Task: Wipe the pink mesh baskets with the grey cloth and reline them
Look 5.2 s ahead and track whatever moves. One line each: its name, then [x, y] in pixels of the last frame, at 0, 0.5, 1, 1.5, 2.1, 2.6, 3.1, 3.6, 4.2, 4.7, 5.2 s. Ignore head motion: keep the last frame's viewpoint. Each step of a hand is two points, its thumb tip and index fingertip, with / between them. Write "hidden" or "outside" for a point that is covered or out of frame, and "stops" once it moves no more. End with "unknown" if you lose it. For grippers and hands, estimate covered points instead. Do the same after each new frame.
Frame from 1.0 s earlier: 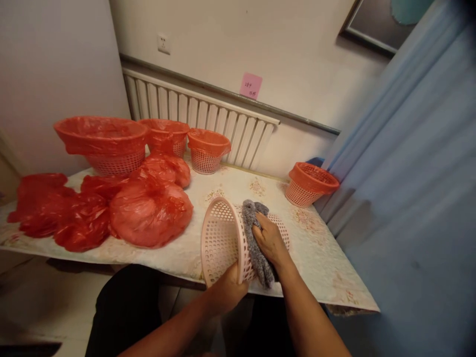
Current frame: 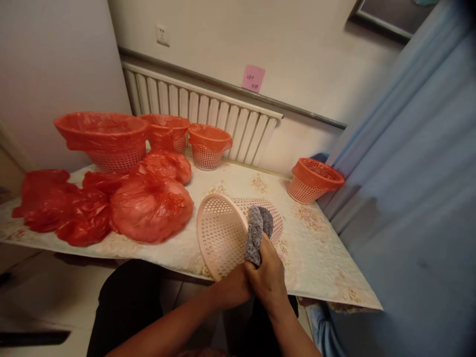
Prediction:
pink mesh basket: [237, 231] [251, 236] [251, 236] [248, 234] [249, 235] [252, 236] [251, 235] [254, 236] [252, 235] [252, 236] [245, 238]
grey cloth: [257, 231] [289, 236] [303, 237] [275, 212] [309, 210] [313, 212] [277, 218] [315, 228] [290, 232] [290, 236] [281, 224]
left hand: [263, 285]/[273, 282] [224, 219]/[225, 204] [226, 228]/[226, 233] [220, 233]/[221, 238] [213, 235]/[213, 239] [218, 239]/[218, 244] [221, 241]/[220, 246] [221, 240]/[221, 246] [222, 241]/[222, 246] [224, 238]/[224, 242] [225, 240]/[227, 242]
right hand: [253, 260]/[253, 231] [287, 250]/[283, 242] [289, 237]/[288, 237] [274, 232]/[270, 220] [326, 203]/[326, 199] [331, 200]/[327, 197] [282, 231]/[277, 215] [323, 215]/[318, 201] [298, 227]/[290, 221] [290, 239]/[289, 226] [253, 227]/[248, 223]

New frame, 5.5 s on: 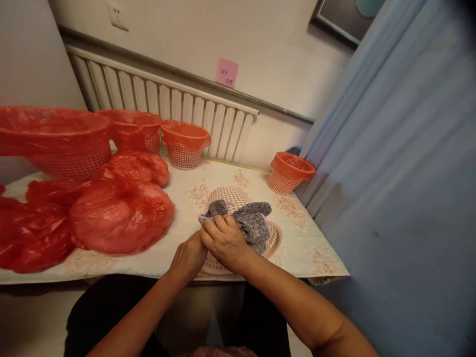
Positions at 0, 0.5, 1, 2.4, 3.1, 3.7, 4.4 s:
pink mesh basket: [234, 223] [226, 230] [227, 231] [220, 229] [221, 227] [228, 231] [230, 233]
grey cloth: [245, 222] [244, 216] [260, 246] [238, 207] [245, 254] [244, 211] [258, 223]
left hand: [206, 241]/[208, 239] [193, 251]/[195, 253] [188, 252]/[189, 253] [200, 227]/[214, 211] [188, 233]/[199, 215] [212, 226]/[221, 207] [207, 231]/[219, 214]
right hand: [205, 238]/[206, 236] [251, 228]/[248, 221] [269, 239]/[271, 235] [245, 218]/[242, 210] [257, 239]/[261, 237] [250, 219]/[245, 216] [264, 230]/[260, 222]

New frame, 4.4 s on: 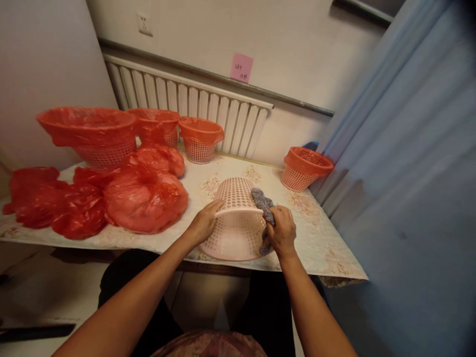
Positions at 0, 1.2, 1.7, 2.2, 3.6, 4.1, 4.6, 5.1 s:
grey cloth: [265, 211] [267, 208] [248, 199] [266, 218] [252, 200] [261, 208] [267, 221] [264, 238]
left hand: [215, 216]/[227, 201] [205, 221]/[208, 208] [219, 210]/[228, 200] [216, 210]/[223, 198] [215, 212]/[226, 199] [212, 212]/[221, 199] [211, 212]/[218, 199] [207, 213]/[215, 200]
right hand: [270, 219]/[267, 210] [269, 210]/[267, 205] [252, 207]/[249, 202] [271, 219]/[271, 215] [257, 210]/[253, 202] [264, 214]/[262, 207] [271, 220]/[272, 217] [271, 226]/[274, 223]

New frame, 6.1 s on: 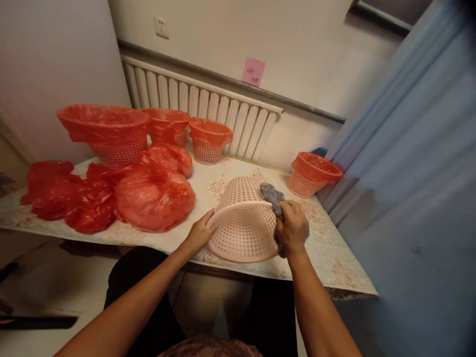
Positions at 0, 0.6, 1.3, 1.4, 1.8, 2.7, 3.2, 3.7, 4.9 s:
grey cloth: [275, 201] [265, 207] [279, 222] [280, 225] [267, 257] [264, 206] [277, 222] [261, 258] [279, 236]
left hand: [216, 225]/[217, 210] [224, 219]/[234, 205] [223, 217]/[230, 205] [222, 217]/[230, 205] [220, 218]/[227, 205] [223, 217]/[234, 204] [220, 218]/[232, 205] [215, 219]/[224, 205] [223, 217]/[232, 203]
right hand: [278, 214]/[275, 207] [273, 220]/[268, 211] [283, 227]/[283, 223] [284, 228]/[284, 225] [282, 242]/[287, 241] [270, 219]/[265, 210] [281, 226]/[280, 222] [276, 242]/[280, 241] [285, 230]/[288, 227]

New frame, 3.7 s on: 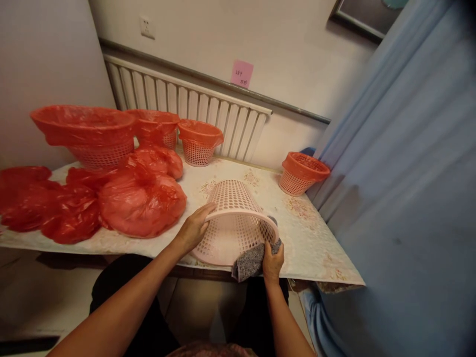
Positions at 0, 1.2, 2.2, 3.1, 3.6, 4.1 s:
pink mesh basket: [234, 222] [238, 222] [232, 224] [237, 222] [244, 220] [250, 222]
grey cloth: [254, 257] [271, 234] [252, 203] [265, 250] [261, 257] [255, 268]
left hand: [206, 220]/[216, 206] [214, 218]/[224, 204] [210, 222]/[218, 207] [208, 225]/[212, 210] [215, 234]/[213, 223] [216, 251]/[220, 237]
right hand: [268, 240]/[273, 239] [277, 228]/[279, 224] [260, 214]/[255, 206] [275, 236]/[279, 234] [276, 237]/[281, 238] [271, 248]/[276, 249]

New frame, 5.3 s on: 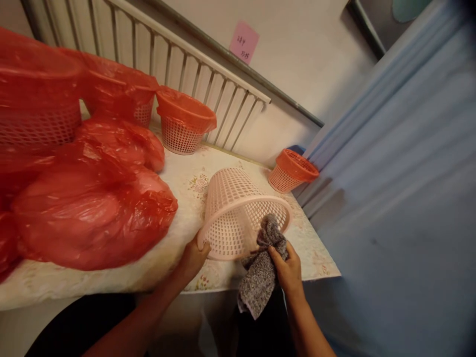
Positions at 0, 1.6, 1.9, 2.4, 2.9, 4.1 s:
pink mesh basket: [242, 214] [239, 212] [242, 211] [248, 216] [252, 215] [245, 212]
grey cloth: [263, 266] [218, 239] [220, 241] [227, 240] [225, 249] [225, 255]
left hand: [208, 241]/[209, 232] [201, 250]/[204, 251] [206, 249]/[207, 253] [207, 247]/[206, 252] [220, 260]/[221, 259] [209, 252]/[206, 258]
right hand: [270, 247]/[271, 239] [220, 246]/[210, 235] [224, 241]/[217, 226] [230, 247]/[220, 237] [228, 237]/[224, 225] [227, 251]/[219, 240]

